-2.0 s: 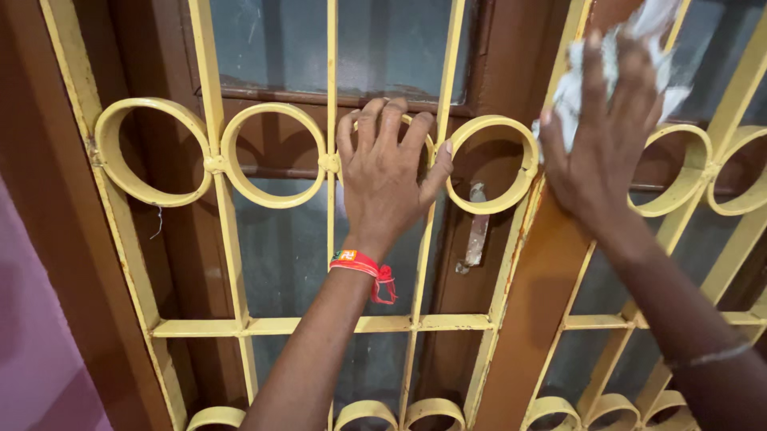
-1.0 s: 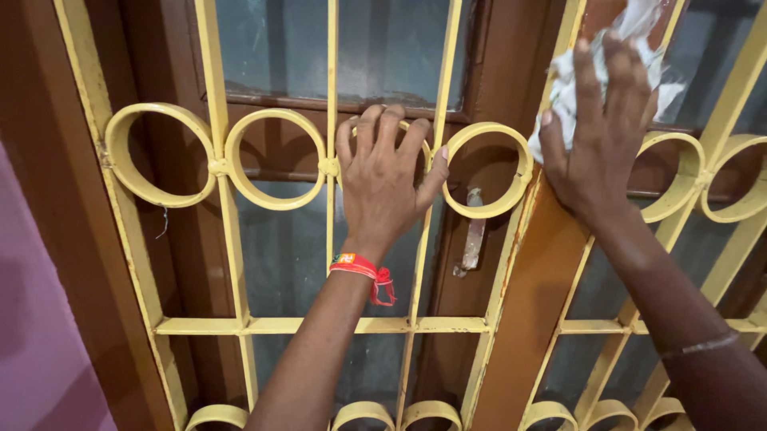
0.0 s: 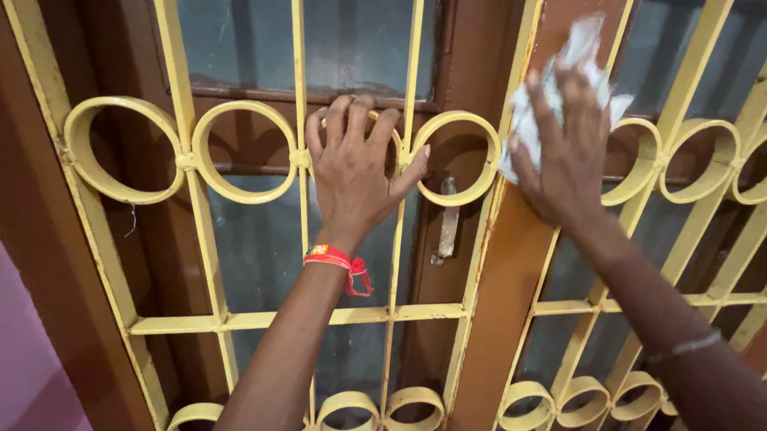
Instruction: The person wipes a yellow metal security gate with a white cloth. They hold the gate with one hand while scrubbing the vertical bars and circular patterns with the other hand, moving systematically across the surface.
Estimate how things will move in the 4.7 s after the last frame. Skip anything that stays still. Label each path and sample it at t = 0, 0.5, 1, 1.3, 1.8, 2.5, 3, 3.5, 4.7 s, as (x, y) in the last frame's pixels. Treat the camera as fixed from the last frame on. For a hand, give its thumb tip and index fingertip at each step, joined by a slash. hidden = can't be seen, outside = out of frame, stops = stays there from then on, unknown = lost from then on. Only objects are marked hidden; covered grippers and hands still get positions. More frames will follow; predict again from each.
white cloth: (566, 96) (533, 170) (639, 117) (660, 123) (642, 164) outside (726, 166) outside outside
left hand: (426, 149)/(394, 116) (423, 144)/(388, 114) (464, 136)/(435, 89) (570, 180)/(573, 117) (564, 185)/(566, 127) (559, 149)/(589, 80) (560, 154)/(587, 93) (555, 159)/(572, 106) (544, 163)/(557, 110)
right hand: (514, 143)/(537, 80) (491, 218)/(495, 171) (615, 156)/(607, 122) (624, 152)/(629, 117) (619, 199)/(614, 173) (740, 188)/(742, 159) (726, 166)/(736, 148) (751, 206)/(732, 174) outside

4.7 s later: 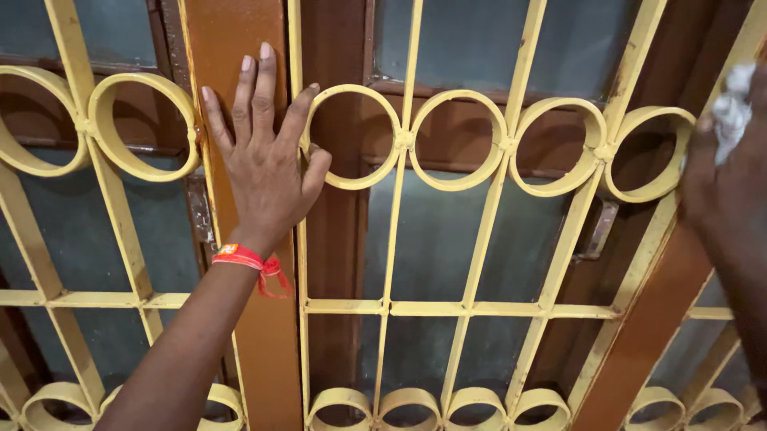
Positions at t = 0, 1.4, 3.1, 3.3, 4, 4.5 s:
white cloth: (731, 114) (634, 115) hidden outside outside (231, 86)
left hand: (319, 151)/(315, 91) (320, 148)/(310, 83) (144, 81)/outside (138, 87)/outside (115, 97)/outside (119, 97)/outside
right hand: (711, 129)/(756, 90) (637, 119)/(666, 106) unknown

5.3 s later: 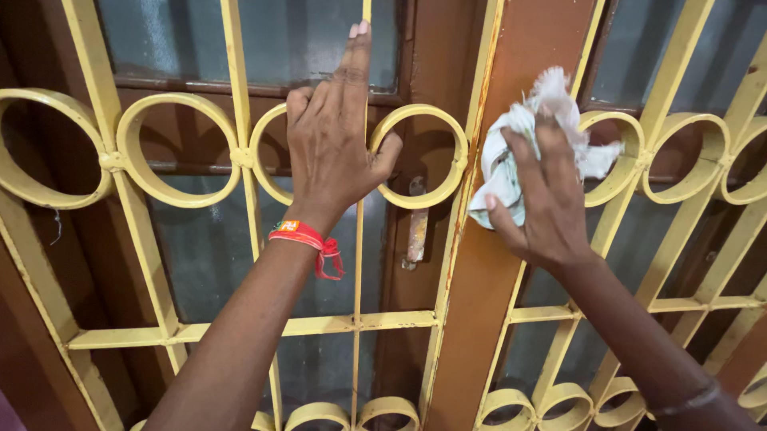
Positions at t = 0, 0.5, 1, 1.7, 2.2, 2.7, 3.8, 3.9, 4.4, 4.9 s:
white cloth: (539, 150) (560, 59) (508, 206) (501, 202) (529, 106) (558, 67) (563, 27) (542, 73) (515, 137) (499, 185)
left hand: (387, 136)/(355, 32) (390, 140)/(356, 35) (397, 137)/(356, 34) (391, 143)/(362, 44) (400, 134)/(361, 46) (396, 124)/(363, 50) (398, 126)/(363, 49) (396, 123)/(361, 47) stops
right hand: (495, 194)/(513, 138) (518, 77)/(541, 57) (467, 219)/(489, 166) (465, 223)/(462, 181) (485, 139)/(479, 89) (514, 89)/(525, 32) (533, 18)/outside (500, 108)/(503, 58) (477, 178)/(468, 133) unknown

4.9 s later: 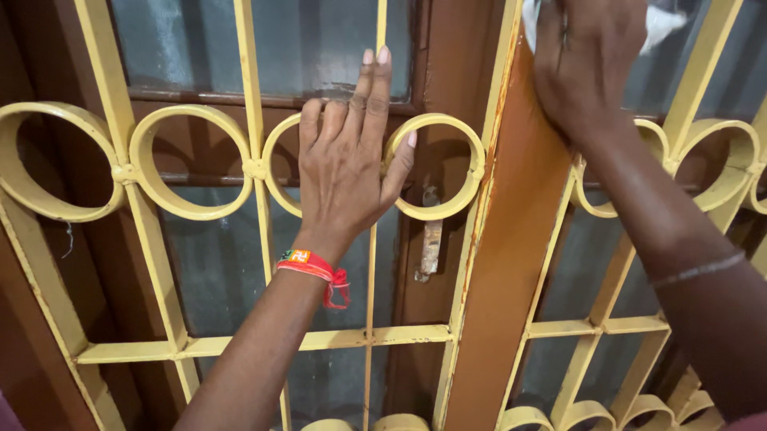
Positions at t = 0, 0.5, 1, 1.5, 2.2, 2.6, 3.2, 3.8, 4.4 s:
white cloth: (522, 195) (508, 239) (563, 68) (536, 59) (541, 105) (537, 136) (532, 42) (533, 119) (538, 136)
left hand: (411, 132)/(376, 52) (418, 131)/(372, 50) (419, 134)/(375, 53) (621, 178)/(571, 65) (568, 149)/(584, 63) (583, 183)/(566, 99) (581, 72)/outside (569, 149)/(564, 76) (567, 156)/(571, 93)

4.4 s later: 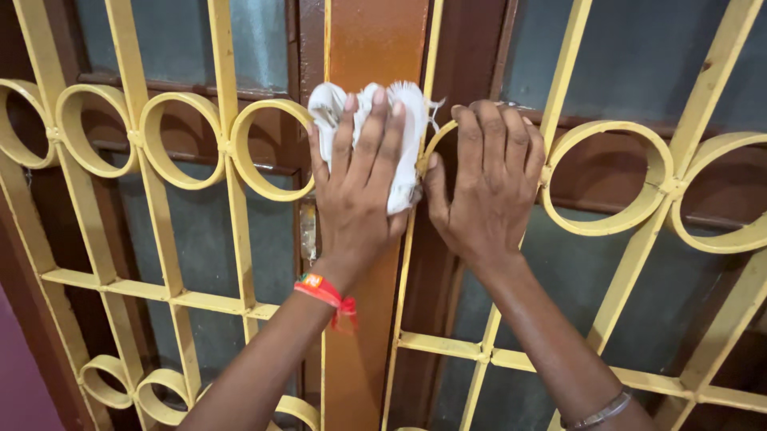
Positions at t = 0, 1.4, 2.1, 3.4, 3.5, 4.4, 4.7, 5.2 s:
white cloth: (372, 141) (384, 69) (383, 142) (394, 60) (410, 101) (391, 227) (354, 123) (385, 202)
left hand: (416, 166)/(395, 101) (438, 116)/(408, 31) (417, 180)/(409, 112) (446, 111)/(430, 30) (444, 147)/(440, 69) (421, 260)/(425, 199) (406, 182)/(390, 104) (411, 237)/(419, 173)
right hand: (433, 157)/(460, 108) (418, 211)/(451, 155) (494, 203)/(494, 132) (498, 200)/(499, 137) (497, 201)/(501, 137) (501, 198)/(496, 151) (506, 200)/(499, 150) (503, 206)/(515, 134)

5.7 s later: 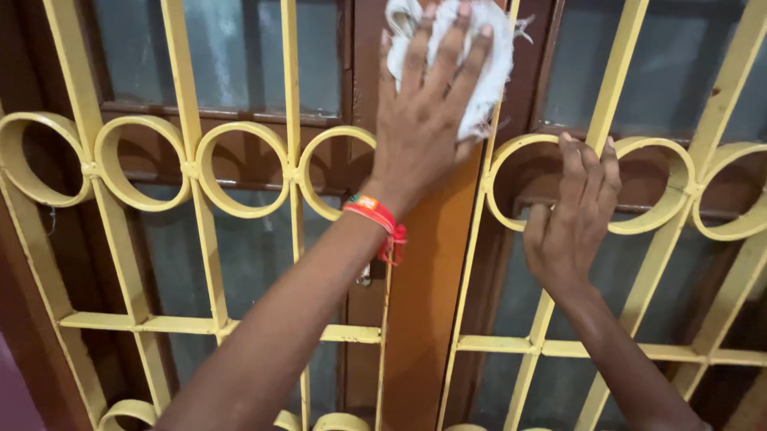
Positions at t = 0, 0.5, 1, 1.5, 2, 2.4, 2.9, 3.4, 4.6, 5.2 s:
white cloth: (452, 60) (427, 190) (453, 174) (469, 101) (451, 112) (468, 220) (478, 106) (449, 310) (463, 141) (326, 144)
left hand: (483, 132)/(487, 37) (443, 245)/(460, 173) (473, 226)/(486, 156) (499, 162)/(506, 81) (469, 178)/(484, 95) (477, 266)/(507, 198) (502, 179)/(508, 91) (447, 350)/(489, 294) (482, 195)/(492, 122) (341, 168)/(340, 117)
right hand: (551, 206)/(567, 139) (552, 209)/(573, 143) (555, 214)/(575, 147) (554, 214)/(574, 148) (559, 213)/(579, 147) (558, 214)/(579, 150) (560, 216)/(580, 149) (561, 219)/(579, 153) (516, 200)/(536, 137) (419, 140)/(424, 78)

